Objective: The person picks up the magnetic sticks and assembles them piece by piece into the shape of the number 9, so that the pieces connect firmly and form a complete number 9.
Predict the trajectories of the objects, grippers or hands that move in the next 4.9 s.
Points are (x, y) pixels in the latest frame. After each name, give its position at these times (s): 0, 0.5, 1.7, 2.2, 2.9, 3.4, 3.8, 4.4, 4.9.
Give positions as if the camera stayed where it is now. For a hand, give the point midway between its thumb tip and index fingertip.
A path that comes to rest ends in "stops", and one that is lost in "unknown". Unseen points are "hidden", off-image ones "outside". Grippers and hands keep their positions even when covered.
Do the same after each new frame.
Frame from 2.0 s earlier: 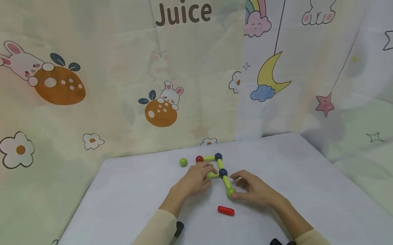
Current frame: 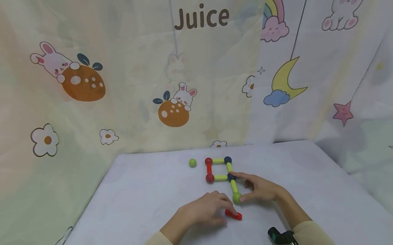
red magnetic stick: (233, 214) (233, 215) (222, 198) (224, 199) (223, 201) (223, 201) (223, 201) (222, 200) (222, 198)
green magnetic ball: (192, 163) (192, 163) (192, 163) (192, 163) (192, 163) (193, 163) (193, 163) (192, 167) (196, 181)
left hand: (233, 222) (239, 225) (227, 201) (225, 200) (211, 181) (202, 167) (199, 163) (196, 169) (199, 183)
right hand: (237, 187) (238, 187) (236, 187) (233, 186) (228, 190) (224, 201) (221, 203) (224, 204) (225, 202)

